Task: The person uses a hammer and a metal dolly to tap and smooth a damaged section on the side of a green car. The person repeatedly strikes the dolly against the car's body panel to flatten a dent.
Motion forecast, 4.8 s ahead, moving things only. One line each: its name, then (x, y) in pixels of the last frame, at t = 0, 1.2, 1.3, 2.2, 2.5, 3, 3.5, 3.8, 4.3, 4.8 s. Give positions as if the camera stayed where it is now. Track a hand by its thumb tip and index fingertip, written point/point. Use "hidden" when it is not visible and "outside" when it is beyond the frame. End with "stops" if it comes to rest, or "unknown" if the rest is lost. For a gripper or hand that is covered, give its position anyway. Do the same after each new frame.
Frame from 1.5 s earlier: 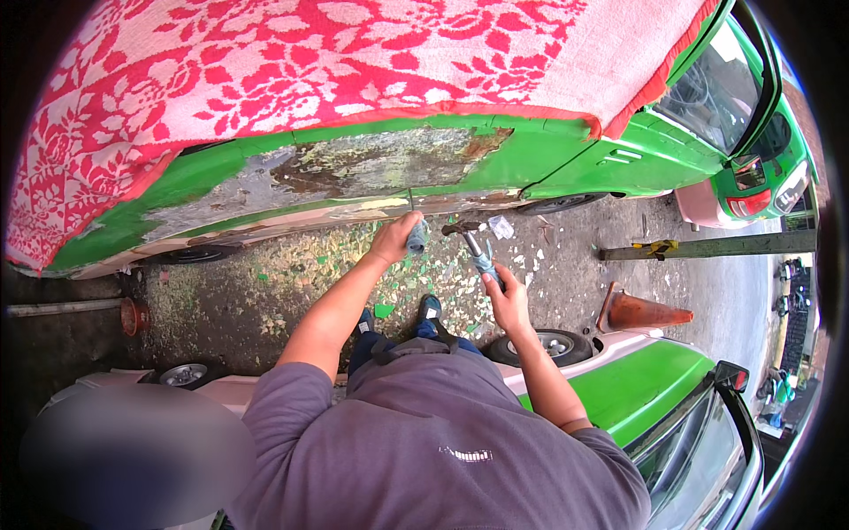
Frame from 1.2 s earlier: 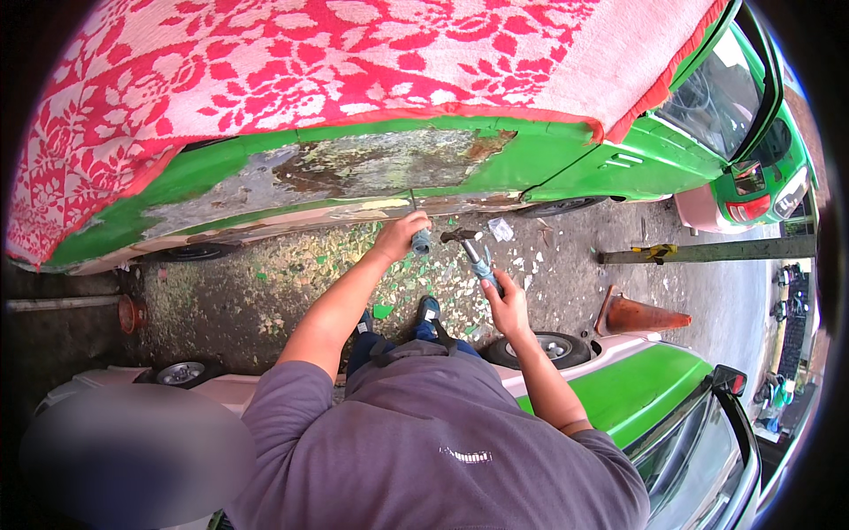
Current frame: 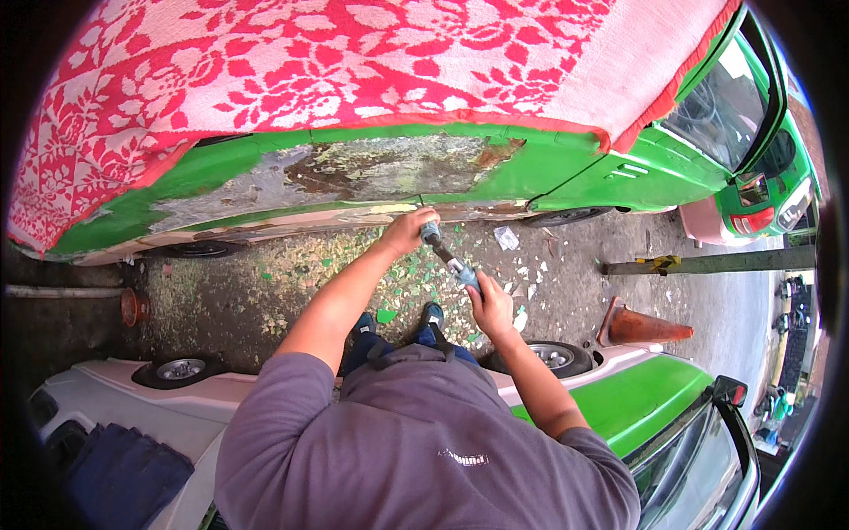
claw hammer with wrapped handle: (452, 262) (450, 255) (459, 259) (499, 253) (490, 259) (489, 251) (461, 249) (455, 240) (452, 230) (502, 226)
metal chisel-like dolly with wrapped grip: (428, 229) (426, 232) (424, 233) (414, 226) (417, 219) (411, 199) (428, 213) (425, 205) (417, 208) (402, 208)
left hand: (426, 234)/(435, 224) (427, 240)/(435, 222) (428, 236)/(429, 219) (423, 229)/(425, 216) (428, 223)/(425, 210) (428, 204)/(419, 190) (432, 215)/(429, 202) (434, 207)/(425, 196) (427, 212)/(419, 201) (418, 209)/(408, 200)
right hand: (469, 293)/(478, 277) (462, 282)/(471, 266) (468, 282)/(477, 267) (502, 281)/(509, 271) (496, 287)/(504, 276) (493, 280)/(500, 268) (471, 280)/(482, 261) (466, 271)/(476, 253) (461, 259)/(471, 241) (503, 254)/(510, 244)

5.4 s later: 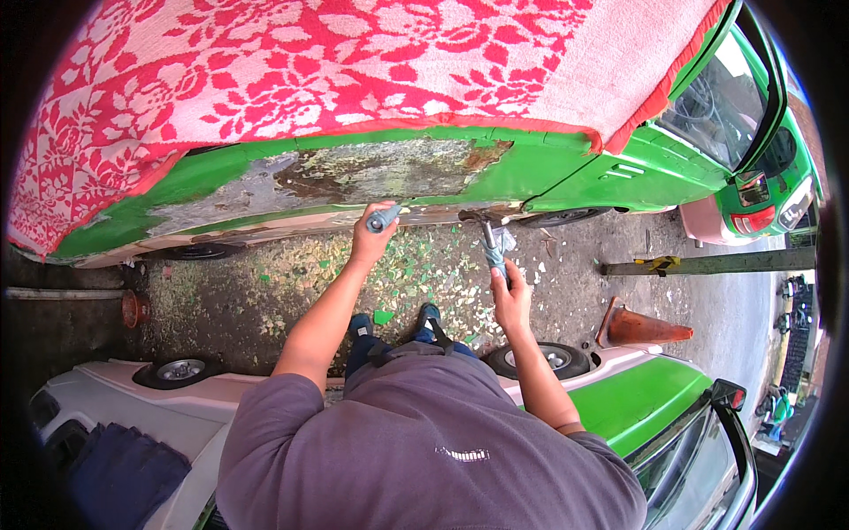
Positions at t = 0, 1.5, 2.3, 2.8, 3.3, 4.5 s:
claw hammer with wrapped handle: (491, 241) (435, 226) (468, 227) (480, 233) (488, 237) (427, 228)
metal chisel-like dolly with wrapped grip: (382, 217) (406, 201) (398, 226) (408, 238) (400, 229) (405, 207)
left hand: (398, 219)/(389, 209) (417, 209)/(411, 196) (412, 227)/(407, 212) (408, 243)/(416, 223) (412, 232)/(411, 213) (417, 214)/(414, 198)
right hand: (493, 272)/(498, 262) (447, 254)/(458, 237) (470, 253)/(479, 244) (483, 261)/(489, 253) (490, 267)/(497, 259) (442, 257)/(451, 240)

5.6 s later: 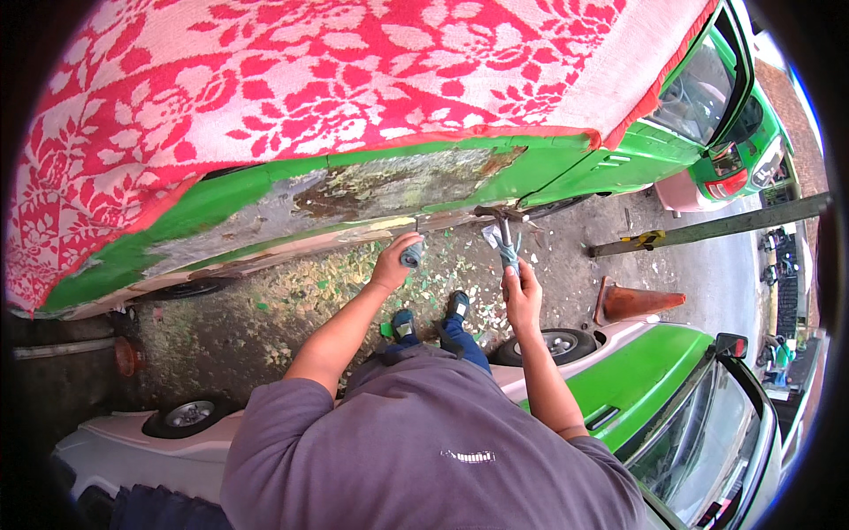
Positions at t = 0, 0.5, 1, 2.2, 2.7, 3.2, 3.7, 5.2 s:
claw hammer with wrapped handle: (507, 238) (507, 239) (501, 233) (468, 240) (506, 229) (515, 229) (509, 244) (499, 240)
metal chisel-like dolly with wrapped grip: (413, 252) (416, 233) (428, 240) (430, 224) (401, 222) (410, 214) (419, 228) (411, 215)
left hand: (415, 257)/(421, 238) (427, 235)/(423, 219) (435, 242)/(432, 228) (442, 227)/(439, 214) (417, 223)/(410, 212) (425, 217)/(418, 206) (431, 231)/(429, 218) (417, 225)/(422, 212)
right hand: (507, 269)/(509, 258) (511, 268)/(512, 258) (510, 262)/(512, 251) (487, 259)/(490, 241) (517, 251)/(517, 240) (528, 252)/(527, 242) (522, 266)/(522, 257) (505, 263)/(506, 252)

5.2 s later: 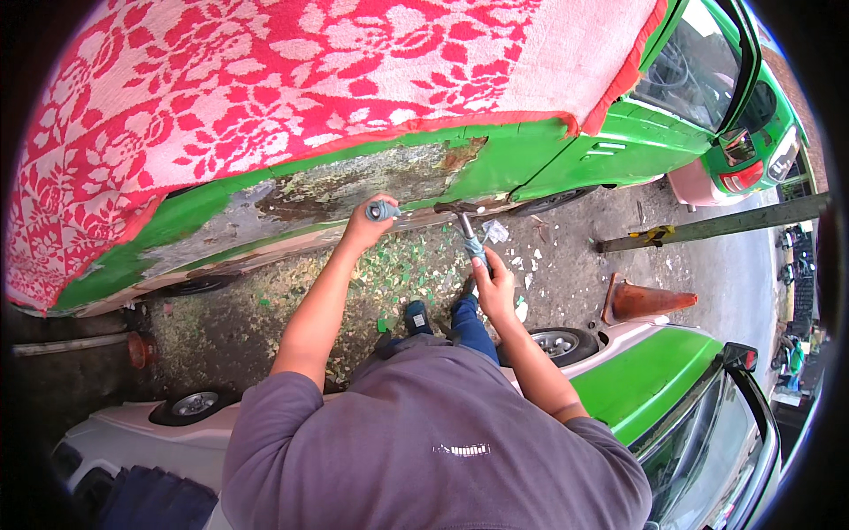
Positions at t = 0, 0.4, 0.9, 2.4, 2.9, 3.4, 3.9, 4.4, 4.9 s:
claw hammer with wrapped handle: (470, 236) (470, 237) (441, 243) (474, 219) (485, 214) (481, 229) (474, 238) (467, 244) (462, 248)
metal chisel-like dolly with wrapped grip: (382, 211) (402, 237) (413, 213) (407, 207) (378, 202) (408, 230) (418, 233) (419, 230) (421, 219)
left hand: (389, 221)/(394, 208) (403, 240)/(410, 228) (417, 223)/(419, 211) (406, 216)/(410, 203) (395, 209)/(389, 196) (420, 228)/(407, 218) (424, 233)/(426, 221) (424, 231)/(426, 220) (428, 221)/(425, 211)
right hand: (474, 260)/(479, 248) (477, 262)/(482, 252) (459, 270)/(467, 253) (477, 244)/(485, 228) (488, 244)/(492, 232) (488, 259)/(491, 248) (484, 265)/(488, 252) (480, 271)/(485, 256) (471, 274)/(478, 255)

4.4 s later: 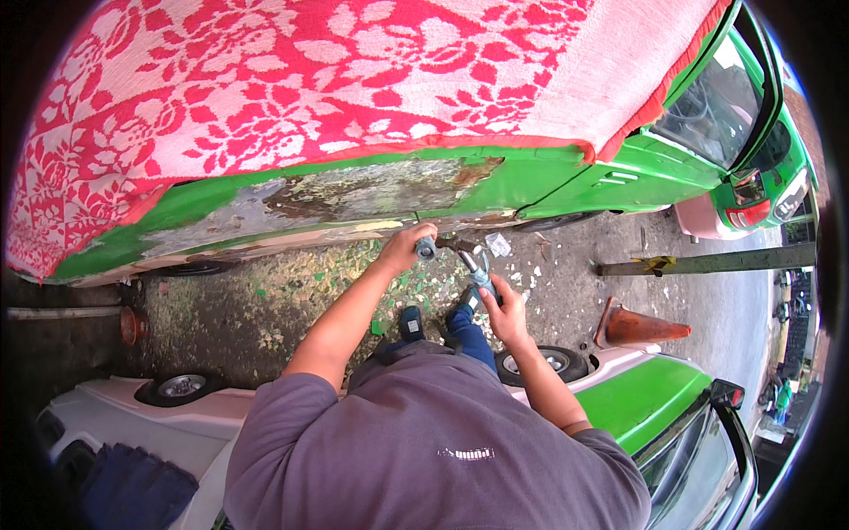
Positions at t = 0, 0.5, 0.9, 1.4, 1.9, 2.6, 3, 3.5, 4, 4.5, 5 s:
claw hammer with wrapped handle: (471, 265) (466, 269) (455, 251) (452, 257) (479, 250) (482, 256) (476, 255) (470, 259) (496, 245) (500, 265) (491, 277)
metal chisel-like dolly with wrapped grip: (424, 245) (427, 234) (422, 225) (419, 229) (415, 262) (419, 244) (424, 225) (420, 233) (416, 222) (436, 248) (445, 247)
left hand: (429, 246)/(433, 235) (435, 236)/(433, 226) (431, 230)/(425, 218) (425, 232)/(424, 217) (420, 266)/(424, 250) (423, 248)/(428, 232) (433, 230)/(433, 216) (428, 236)/(426, 220) (430, 227)/(427, 213) (440, 252)/(445, 238) (445, 248)/(452, 233)
right hand: (482, 293)/(488, 279) (473, 296)/(481, 278) (466, 284)/(476, 268) (462, 284)/(472, 266) (485, 277)/(492, 267) (488, 284)/(495, 275) (483, 283)/(492, 270) (475, 284)/(485, 267) (496, 278)/(504, 265) (501, 293)/(510, 283) (496, 306)/(506, 294)

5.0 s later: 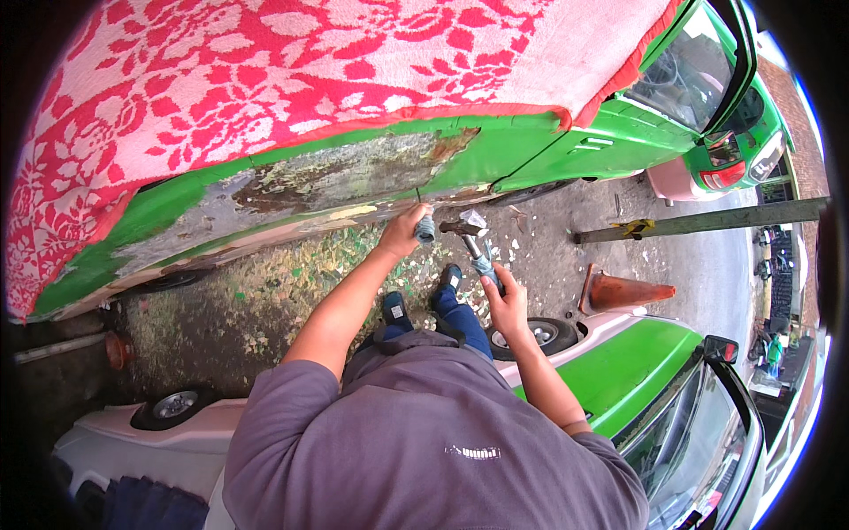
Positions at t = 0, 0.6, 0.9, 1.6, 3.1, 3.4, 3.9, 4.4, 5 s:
claw hammer with wrapped handle: (475, 250) (461, 239) (459, 242) (453, 220) (484, 269) (470, 263) (473, 258) (466, 259) (459, 251)
metal chisel-like dolly with wrapped grip: (423, 225) (421, 211) (414, 210) (416, 200) (430, 231) stops
left hand: (423, 227)/(429, 211) (430, 212)/(426, 199) (426, 211)/(422, 199) (427, 205)/(422, 193) (425, 233)/(437, 221) stops
right hand: (483, 280)/(491, 267) (475, 265)/(482, 245) (472, 261)/(477, 242) (473, 244)/(477, 227) (486, 289)/(493, 274) (470, 285)/(479, 271) (477, 283)/(484, 272) (475, 285)/(482, 271) (475, 276)/(480, 259)

